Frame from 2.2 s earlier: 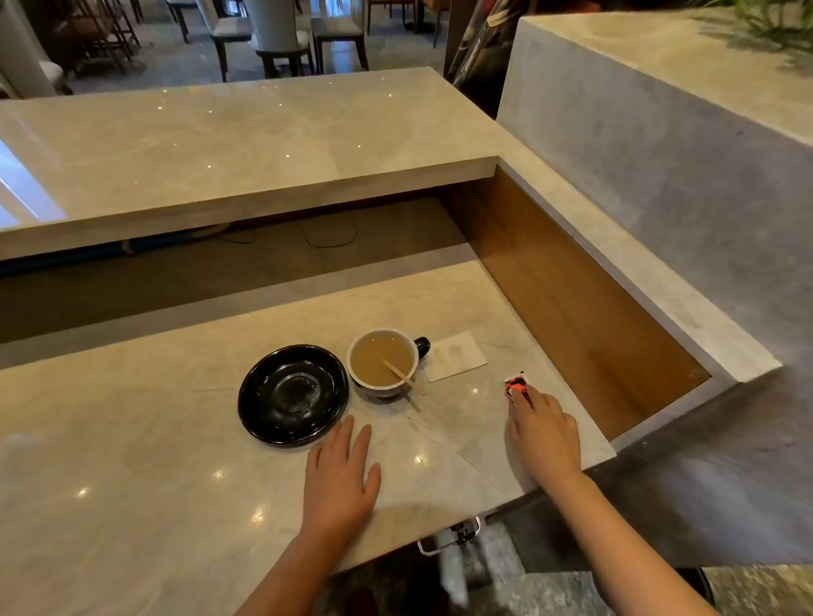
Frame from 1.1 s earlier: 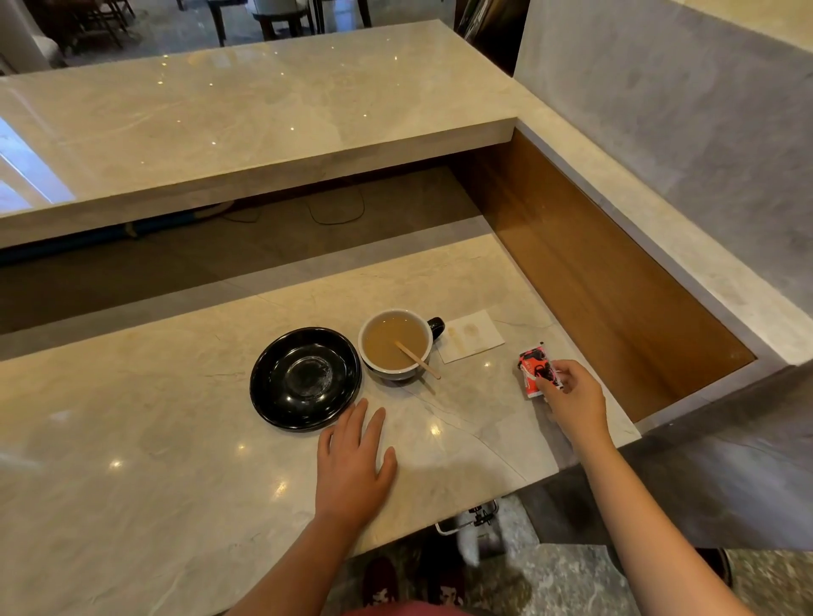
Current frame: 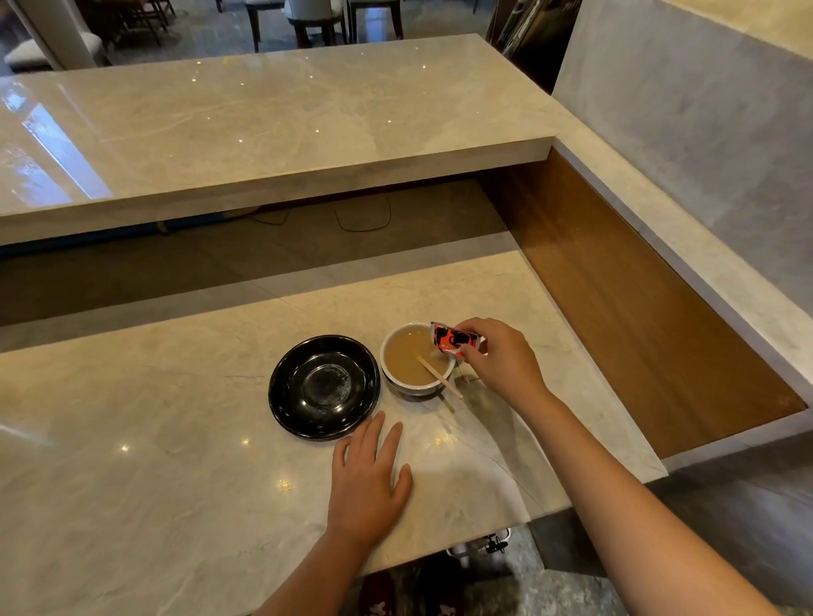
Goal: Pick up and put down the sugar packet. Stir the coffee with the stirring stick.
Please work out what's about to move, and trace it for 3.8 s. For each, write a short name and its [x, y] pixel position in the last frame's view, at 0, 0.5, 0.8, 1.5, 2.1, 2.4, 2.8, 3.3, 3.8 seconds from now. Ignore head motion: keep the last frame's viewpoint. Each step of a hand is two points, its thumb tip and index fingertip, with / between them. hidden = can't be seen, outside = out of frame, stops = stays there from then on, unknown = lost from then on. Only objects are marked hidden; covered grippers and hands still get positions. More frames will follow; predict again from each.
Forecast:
red sugar packet: [457, 339] [462, 325] [494, 330] [575, 397] [567, 395] stops
wooden stirring stick: [440, 376] [440, 376] [440, 376] [440, 376] [440, 376] [440, 376] [440, 376] [422, 378] [444, 336]
right hand: [462, 345]/[453, 332] [474, 335]/[468, 329] [502, 343]/[495, 339] [588, 399]/[584, 390] [554, 428]/[560, 396] [541, 418]/[548, 383] [455, 409]/[447, 369] [427, 376]/[421, 368] [461, 328]/[449, 328]

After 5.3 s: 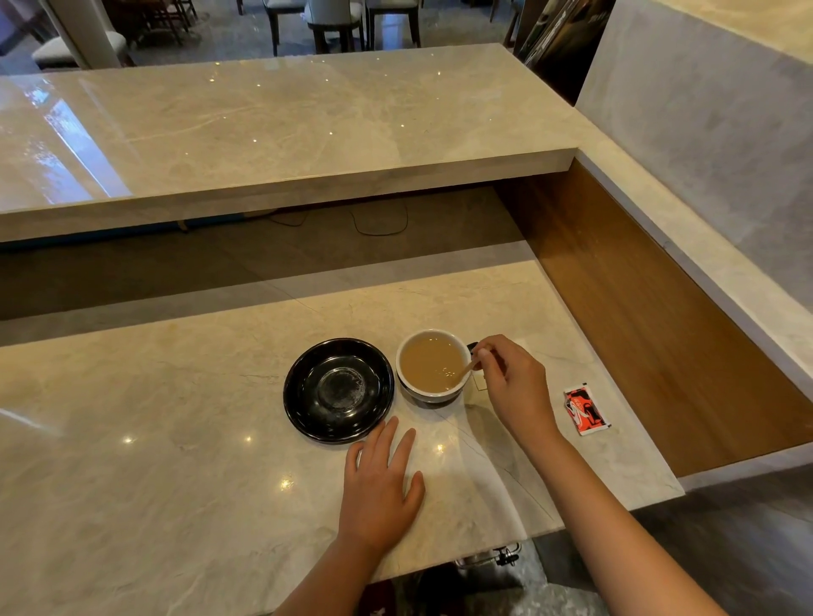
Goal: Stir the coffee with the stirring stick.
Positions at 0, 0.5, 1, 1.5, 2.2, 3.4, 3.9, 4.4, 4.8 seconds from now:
wooden stirring stick: [469, 368] [446, 347] [478, 352] [467, 372] [478, 351] [473, 354] [487, 371] [537, 366] [553, 383]
right hand: [484, 352]/[472, 358] [459, 334]/[445, 338] [496, 340]/[482, 342] [474, 364]/[461, 366] [497, 344]/[483, 348] [490, 346]/[476, 348] [505, 358]/[490, 358] [575, 349]/[561, 346] [541, 382]/[531, 369]

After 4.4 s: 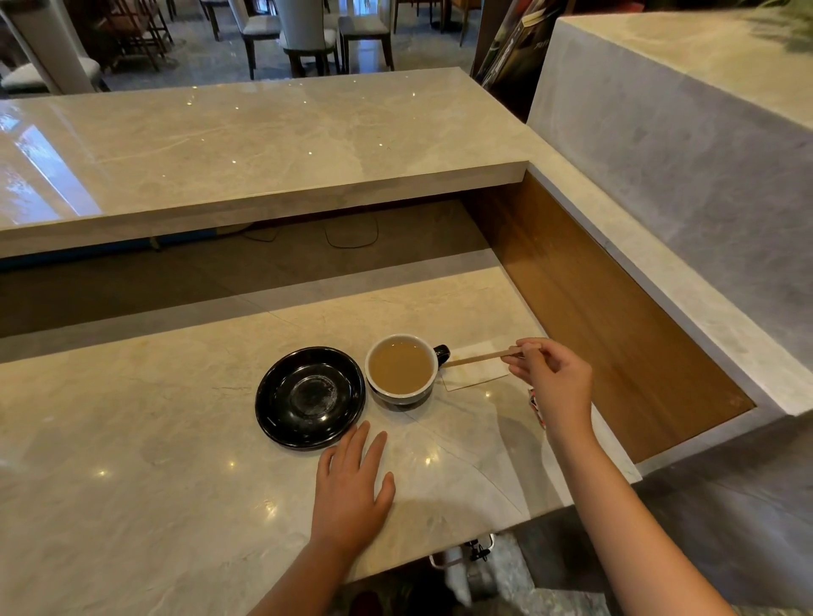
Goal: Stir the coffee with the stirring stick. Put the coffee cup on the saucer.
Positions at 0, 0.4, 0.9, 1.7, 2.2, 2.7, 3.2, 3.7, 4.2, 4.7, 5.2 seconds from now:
wooden stirring stick: [484, 357] [497, 373] [470, 384] stops
black and white coffee cup: [401, 370] [401, 370] [401, 370] [401, 370] [395, 373] [392, 378] [346, 367] [303, 380] stops
left hand: [388, 474]/[380, 438] [388, 472]/[381, 434] [389, 473]/[382, 434] [386, 481]/[379, 434] [386, 482]/[379, 435] [364, 507]/[357, 453] [358, 513]/[352, 456] stops
right hand: [529, 345]/[516, 342] [502, 378]/[492, 366] [499, 443]/[488, 432] [395, 404]/[391, 334] [402, 410]/[371, 339] [387, 417]/[374, 345] [338, 408]/[320, 332] [299, 417]/[281, 347] [294, 421]/[277, 354] [301, 422]/[275, 353] [314, 403]/[314, 352]

